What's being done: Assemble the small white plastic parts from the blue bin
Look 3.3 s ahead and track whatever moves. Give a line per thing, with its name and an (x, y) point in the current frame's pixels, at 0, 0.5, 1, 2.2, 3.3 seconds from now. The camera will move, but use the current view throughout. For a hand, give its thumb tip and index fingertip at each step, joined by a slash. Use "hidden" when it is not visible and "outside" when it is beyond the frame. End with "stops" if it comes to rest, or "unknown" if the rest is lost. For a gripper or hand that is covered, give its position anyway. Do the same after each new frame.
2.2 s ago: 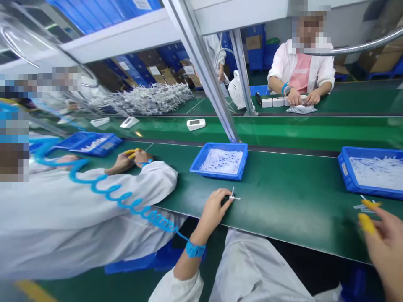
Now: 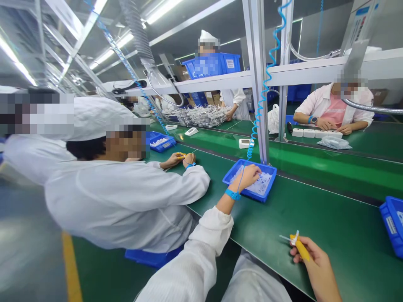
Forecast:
white plastic connector with clear tubes: (294, 241) (295, 234) (298, 235) (299, 233) (303, 240)
left hand: (257, 177)/(262, 176) (291, 237)/(293, 237) (292, 238)/(291, 240) (293, 239)/(293, 242) (294, 241)/(293, 243)

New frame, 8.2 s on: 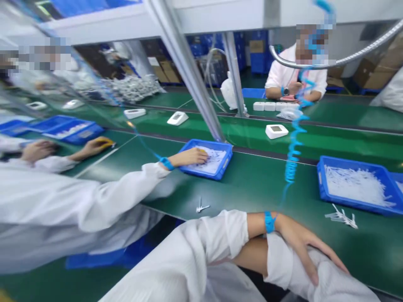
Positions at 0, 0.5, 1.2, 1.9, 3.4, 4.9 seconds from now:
white plastic connector with clear tubes: (201, 207) (201, 207) (213, 201) (261, 170) (264, 165) (264, 166)
left hand: (315, 284)/(346, 294) (299, 230)/(303, 209) (211, 162)/(213, 159) (256, 166)/(257, 167) (264, 166)/(262, 164) (264, 167)/(263, 169)

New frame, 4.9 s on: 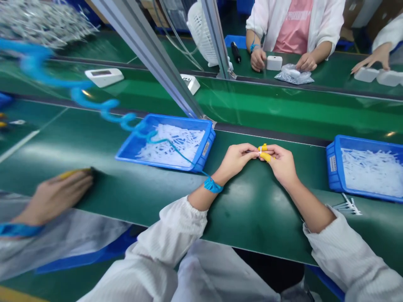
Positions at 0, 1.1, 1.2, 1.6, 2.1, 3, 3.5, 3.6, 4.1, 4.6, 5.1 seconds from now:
white plastic connector with clear tubes: hidden hidden hidden hidden (112, 204) (139, 191) (255, 156) (260, 152) (260, 146) (261, 148) (262, 149)
right hand: (258, 153)/(259, 148) (258, 158)/(253, 154) (260, 157)/(254, 153) (262, 157)/(257, 154) (255, 163)/(251, 154) (256, 162)/(255, 157) (270, 148)/(270, 146) (272, 146)/(272, 145) (263, 152)/(270, 153) (261, 152)/(267, 151) (261, 153)/(265, 152)

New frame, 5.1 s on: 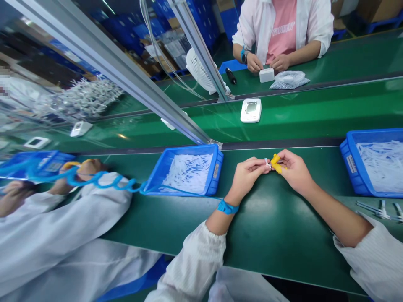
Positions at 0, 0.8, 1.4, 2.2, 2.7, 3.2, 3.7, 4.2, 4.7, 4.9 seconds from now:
white plastic connector with clear tubes: (268, 164) (268, 167) (274, 165) outside hidden hidden hidden hidden hidden hidden
white plastic connector with clear tubes: hidden hidden hidden hidden (182, 211) (182, 211) (186, 212) (238, 208) (254, 184) (257, 181)
left hand: (271, 167)/(270, 165) (272, 169)/(271, 169) (271, 169)/(267, 159) outside outside (278, 236)/(285, 220) (186, 214)/(190, 210) (248, 222)/(249, 207) (196, 176)/(195, 175) (199, 178)/(200, 173)
right hand: (269, 166)/(275, 163) (269, 170)/(274, 167) (283, 147)/(276, 152) (251, 176)/(251, 176) (225, 254)/(213, 261) (229, 253)/(221, 262) (233, 257)/(226, 250) (236, 220)/(235, 211) (258, 190)/(246, 184) (257, 187)/(249, 178)

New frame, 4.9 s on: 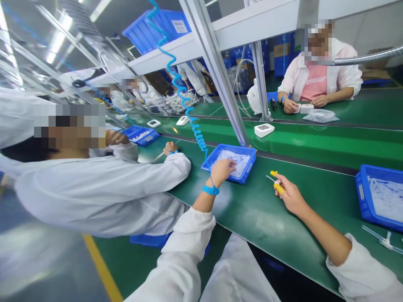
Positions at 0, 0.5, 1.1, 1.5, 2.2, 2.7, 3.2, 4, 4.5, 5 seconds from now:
white plastic connector with clear tubes: (277, 182) (280, 176) (283, 173) (283, 173) (283, 174) (284, 174) (283, 172) (282, 173) (344, 212) outside
left hand: (234, 170)/(236, 167) (270, 170)/(270, 168) (282, 174)/(283, 167) (282, 175)/(282, 169) (283, 174)/(282, 172) (284, 174)/(284, 176) (282, 174)/(283, 174) (282, 175)/(283, 175) (344, 211)/(347, 212) (306, 174)/(307, 172)
right hand: (276, 186)/(272, 179) (280, 178)/(277, 178) (284, 175)/(285, 174) (283, 174)/(285, 174) (283, 175)/(286, 176) (283, 173)/(285, 174) stops

